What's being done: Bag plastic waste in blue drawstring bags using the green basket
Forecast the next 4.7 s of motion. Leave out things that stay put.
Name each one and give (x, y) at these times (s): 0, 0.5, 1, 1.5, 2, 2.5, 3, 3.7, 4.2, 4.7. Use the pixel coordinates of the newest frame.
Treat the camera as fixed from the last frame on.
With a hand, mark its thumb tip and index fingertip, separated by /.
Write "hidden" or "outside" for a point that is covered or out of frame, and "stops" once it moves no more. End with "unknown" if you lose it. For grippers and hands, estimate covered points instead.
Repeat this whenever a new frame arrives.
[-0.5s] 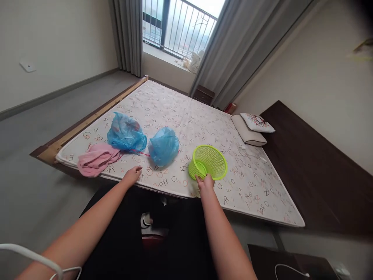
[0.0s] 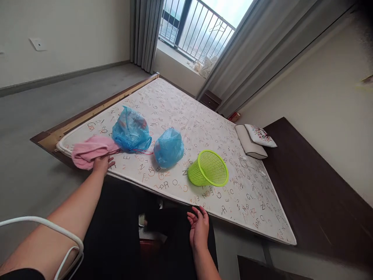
blue bag with red drawstring: (131, 131) (131, 131) (135, 150) (145, 175) (156, 214) (160, 218) (162, 214) (157, 221) (160, 222) (162, 219)
left hand: (111, 155)/(109, 151) (131, 147)/(129, 143) (145, 172)/(146, 169) (149, 194)/(150, 188) (161, 209)/(155, 212) (154, 212)/(147, 220) (164, 214)/(165, 217) (154, 214)/(144, 225) (156, 219)/(153, 221) (145, 213)/(146, 206)
right hand: (197, 209)/(200, 206) (185, 206)/(183, 205) (166, 202)/(162, 200) (163, 194)/(162, 189) (172, 201)/(169, 194) (187, 195)/(183, 192) (188, 194)/(185, 191) (179, 197)/(176, 196) (188, 200)/(192, 197) (192, 215)/(192, 221)

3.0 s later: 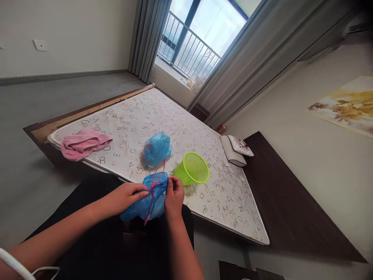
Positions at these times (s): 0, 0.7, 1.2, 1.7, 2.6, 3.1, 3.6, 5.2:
blue bag with red drawstring: (147, 200) (143, 205) (145, 207) (147, 205) (156, 208) (157, 207) (151, 202) (138, 140)
left hand: (148, 193)/(149, 199) (140, 191)/(130, 201) (141, 198)/(138, 202) (132, 199)/(132, 194) (159, 200)/(159, 205) (153, 194)/(149, 202) (130, 162)/(134, 167) (125, 128)/(125, 125)
right hand: (170, 179)/(168, 179) (162, 182)/(160, 183) (170, 185)/(173, 184) (171, 192)/(171, 199) (187, 192)/(182, 190) (195, 189)/(192, 182) (200, 181)/(199, 179) (176, 193)/(178, 190)

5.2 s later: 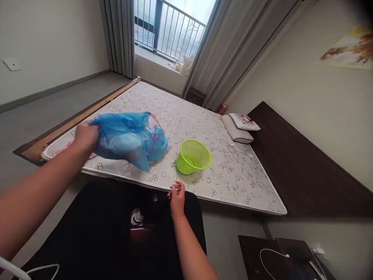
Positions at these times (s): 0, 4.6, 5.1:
right hand: (175, 183)/(177, 181) (162, 188)/(163, 188) (160, 189)/(160, 191)

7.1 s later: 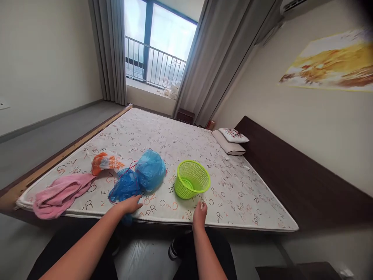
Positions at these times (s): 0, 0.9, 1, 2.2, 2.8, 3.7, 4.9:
green plastic basket: (192, 179) (175, 190) (170, 196) (163, 200) stops
left hand: (142, 204)/(143, 198) (158, 175)/(159, 175) (156, 173)/(158, 173) (157, 176)/(157, 177) stops
right hand: (199, 200)/(201, 198) (193, 186)/(197, 177) (190, 188)/(192, 178) (180, 184)/(178, 183) stops

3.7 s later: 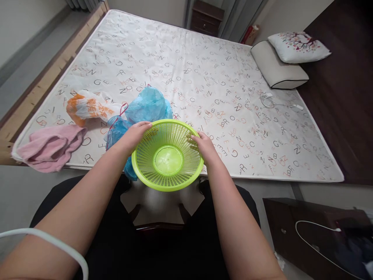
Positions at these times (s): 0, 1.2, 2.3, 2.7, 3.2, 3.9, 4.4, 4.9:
right hand: (190, 136)/(188, 134) (190, 136)/(189, 134) (190, 136)/(189, 134) (191, 136)/(189, 134) (190, 136)/(189, 134) (190, 136)/(189, 135) (190, 136)/(188, 134) (197, 135)/(196, 132)

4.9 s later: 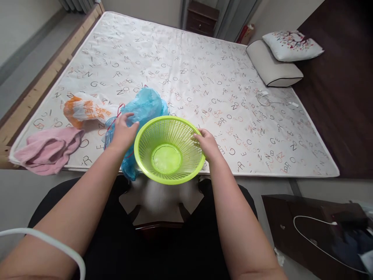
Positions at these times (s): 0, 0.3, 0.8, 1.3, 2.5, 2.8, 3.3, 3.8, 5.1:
light blue drawstring bag: (146, 105) (145, 109) (134, 103) (156, 119) (155, 120) (163, 117) (169, 126) (153, 127) (160, 125)
green plastic basket: (170, 150) (182, 141) (180, 138) (175, 144) (176, 149) (179, 144) stops
crumpled orange and white plastic: hidden hidden (143, 132) (132, 113) stops
right hand: (194, 134)/(193, 132) (207, 131)/(207, 129) (206, 130)/(204, 129) (193, 129)/(193, 120) (167, 146)/(165, 142) (186, 128)/(178, 135) (195, 125)/(191, 133) (179, 141)/(176, 138) (175, 139)/(171, 137)

